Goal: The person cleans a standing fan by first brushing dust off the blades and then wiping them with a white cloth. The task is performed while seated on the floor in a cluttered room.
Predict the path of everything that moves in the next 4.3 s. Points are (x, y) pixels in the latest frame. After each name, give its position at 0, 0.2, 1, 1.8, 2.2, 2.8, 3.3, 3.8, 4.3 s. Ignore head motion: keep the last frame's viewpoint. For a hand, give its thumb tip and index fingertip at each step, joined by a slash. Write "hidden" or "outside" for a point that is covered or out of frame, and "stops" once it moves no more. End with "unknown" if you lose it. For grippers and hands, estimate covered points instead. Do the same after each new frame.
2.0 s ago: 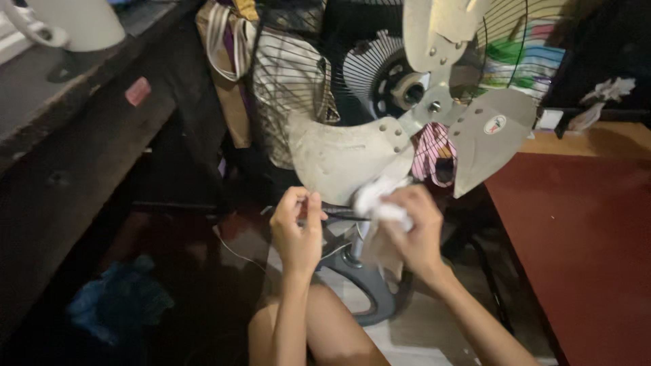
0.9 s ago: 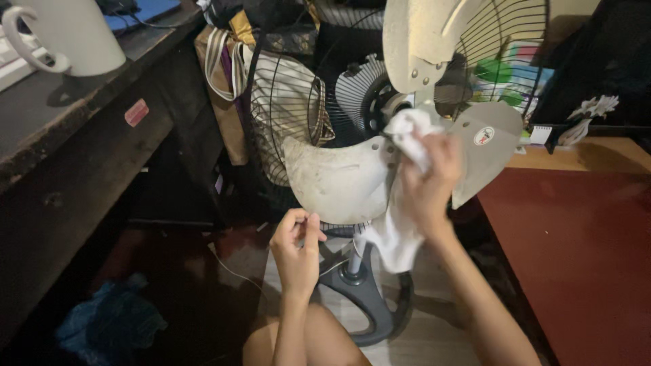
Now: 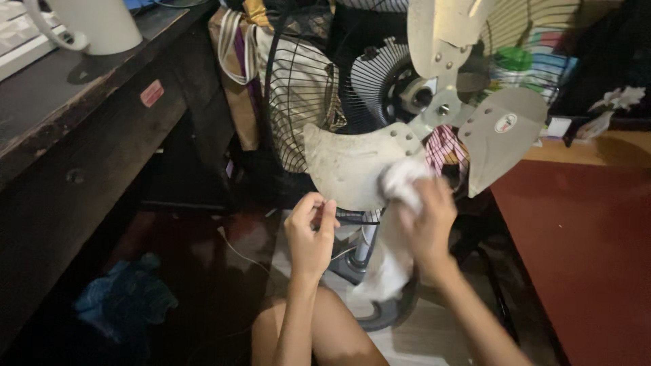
white cloth: (399, 213) (363, 248) (377, 195) (408, 187) (329, 215) (374, 214) (368, 197) (358, 180) (323, 186)
left hand: (331, 199)/(327, 208) (333, 200)/(328, 209) (342, 204)/(337, 211) (296, 193)/(289, 168) (295, 186)/(298, 166) (293, 194)/(302, 168) (284, 202)/(303, 172) (286, 204)/(310, 171) (275, 210)/(313, 171)
right hand: (399, 199)/(405, 185) (379, 236)/(382, 216) (378, 197)/(384, 178) (419, 164)/(425, 146) (330, 227)/(329, 203) (380, 188)/(386, 172) (377, 175)/(380, 156) (356, 162)/(361, 147) (333, 198)/(323, 166)

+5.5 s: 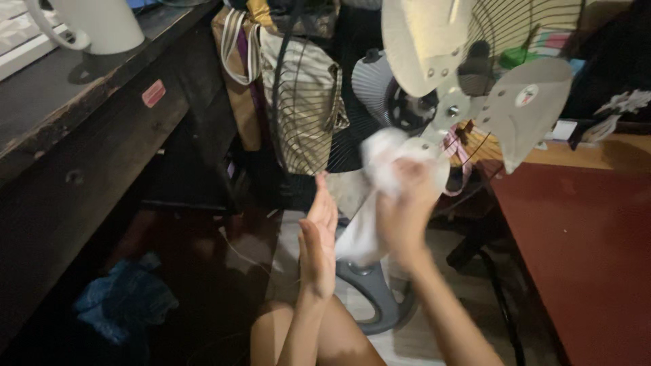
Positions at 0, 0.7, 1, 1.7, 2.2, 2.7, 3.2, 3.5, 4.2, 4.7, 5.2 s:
white cloth: (378, 183) (428, 191) (396, 232) (433, 196) (426, 198) (404, 194) (343, 188) (394, 215) (384, 191) (391, 194) (380, 187)
left hand: (297, 222)/(317, 180) (296, 220)/(314, 181) (298, 217)/(313, 180) (305, 218)/(315, 182) (302, 219)/(314, 183) (307, 223)/(317, 186) (305, 220)/(327, 183) (324, 211)/(329, 194) (338, 204)/(335, 192) (334, 201)/(332, 187) (323, 198)/(321, 182)
right hand: (388, 187)/(391, 166) (442, 181)/(449, 163) (410, 241)/(405, 223) (450, 191)/(457, 177) (435, 192)/(440, 179) (407, 190)/(413, 173) (347, 216)/(340, 185) (411, 209)/(409, 192) (392, 201)/(391, 176) (395, 200)/(395, 178) (391, 210)/(384, 191)

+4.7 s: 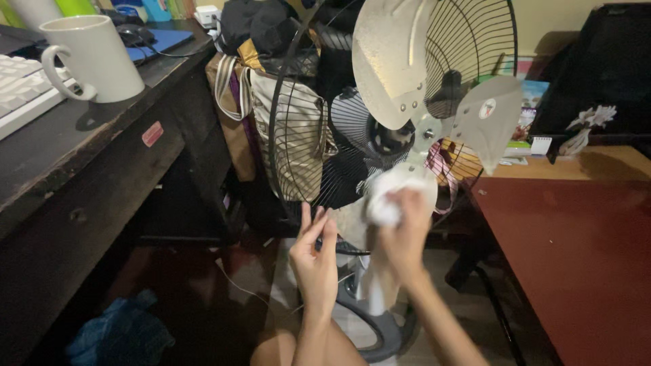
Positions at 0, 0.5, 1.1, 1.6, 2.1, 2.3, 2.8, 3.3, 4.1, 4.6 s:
white cloth: (384, 213) (373, 207) (458, 263) (465, 248) (547, 95) outside outside outside outside outside
standing fan with three metal blades: (428, 133) (425, 131) (418, 135) (418, 135) (418, 135) (411, 139) (412, 139) (413, 137) (417, 136) (420, 133)
left hand: (331, 223)/(328, 210) (320, 220)/(317, 205) (284, 214)/(245, 196) (272, 188)/(245, 167) (275, 12)/outside outside outside outside outside outside
right hand: (388, 219)/(387, 198) (385, 228)/(377, 211) (481, 229)/(463, 219) (493, 211)/(475, 200) (566, 75)/(586, 50) outside outside outside outside outside

